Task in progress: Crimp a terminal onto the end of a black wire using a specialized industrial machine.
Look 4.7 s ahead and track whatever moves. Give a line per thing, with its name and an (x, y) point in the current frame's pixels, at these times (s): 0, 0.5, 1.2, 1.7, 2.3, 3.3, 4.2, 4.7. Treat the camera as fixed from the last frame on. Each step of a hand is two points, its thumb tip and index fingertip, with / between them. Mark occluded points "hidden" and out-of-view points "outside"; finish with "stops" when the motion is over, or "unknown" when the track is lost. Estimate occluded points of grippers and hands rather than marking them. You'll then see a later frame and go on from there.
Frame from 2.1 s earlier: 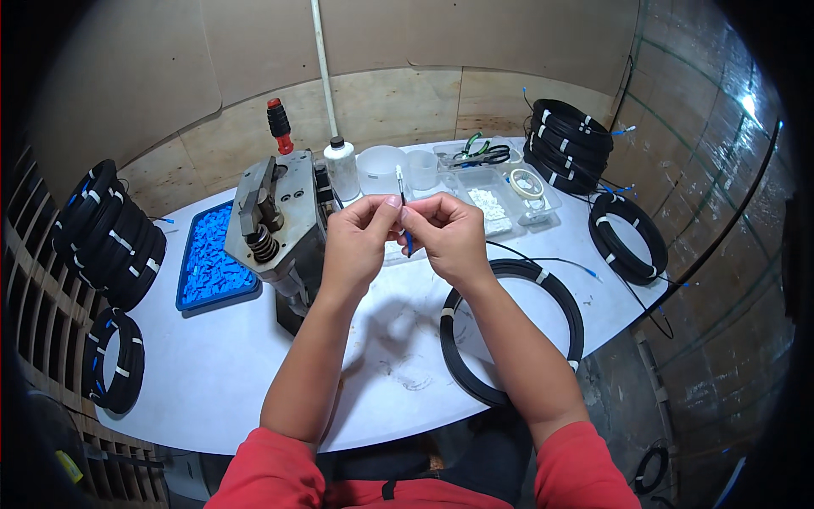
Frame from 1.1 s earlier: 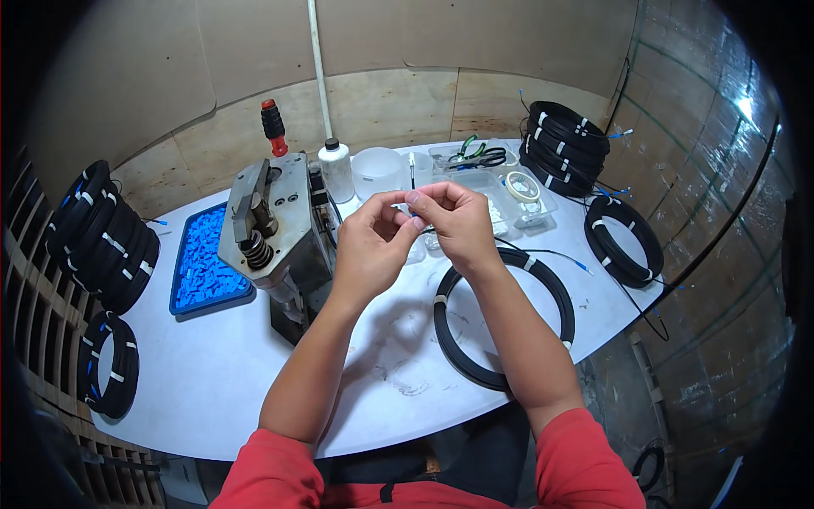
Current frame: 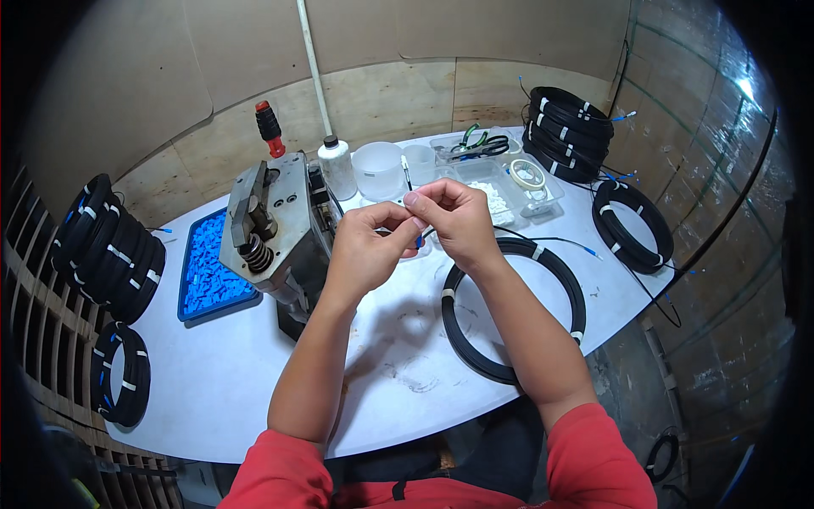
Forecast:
right hand: (407, 199)/(408, 200) (407, 202)/(415, 211) (409, 202)/(423, 218) (410, 198)/(419, 214) (413, 195)/(413, 205) stops

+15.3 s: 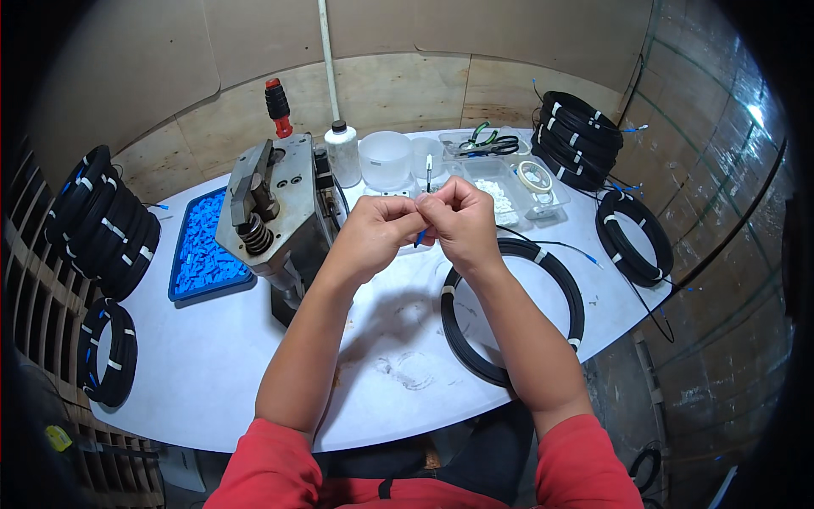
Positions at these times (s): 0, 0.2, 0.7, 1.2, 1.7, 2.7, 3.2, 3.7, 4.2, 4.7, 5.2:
left hand: (430, 213)/(436, 224) (429, 213)/(434, 225) (427, 215)/(430, 226) (426, 215)/(428, 223) (427, 215)/(425, 221) (433, 221)/(425, 229) (431, 224)/(422, 234) (425, 209)/(422, 219) (422, 196)/(426, 201) (434, 205)/(421, 205) (408, 183)/(408, 192)
right hand: (418, 193)/(430, 209) (417, 195)/(429, 210) (417, 193)/(426, 209) (418, 194)/(421, 207) (417, 193)/(419, 207) (426, 195)/(421, 210) (422, 201)/(426, 216) (417, 193)/(415, 203) (424, 189)/(416, 188) (430, 186)/(422, 188) (416, 192)/(406, 204)

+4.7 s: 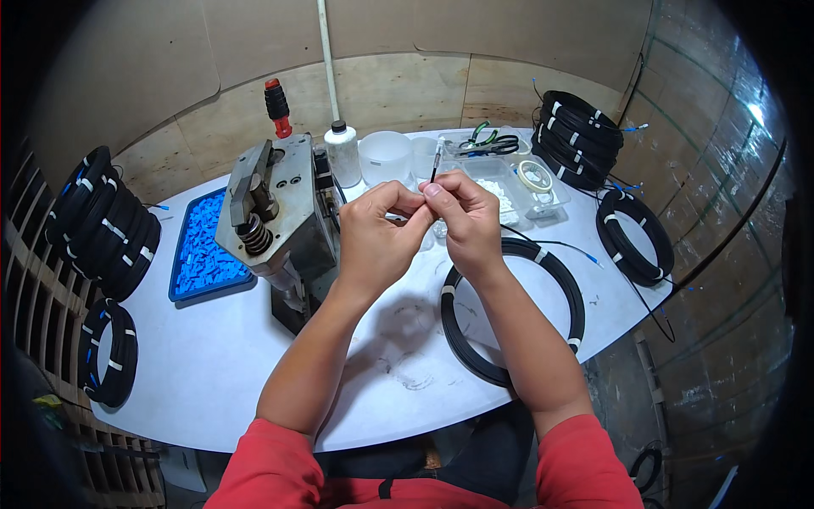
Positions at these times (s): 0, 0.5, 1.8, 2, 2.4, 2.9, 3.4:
black wire with white terminal and blue boot: (432, 179) (414, 184) (409, 195) (409, 196) (410, 184) stops
left hand: (432, 205)/(420, 205) (406, 183)/(407, 192) (404, 183)/(412, 195) stops
right hand: (428, 186)/(421, 187) (414, 192)/(404, 204) (405, 204)/(404, 217) (405, 204)/(405, 218) (409, 199)/(398, 215) stops

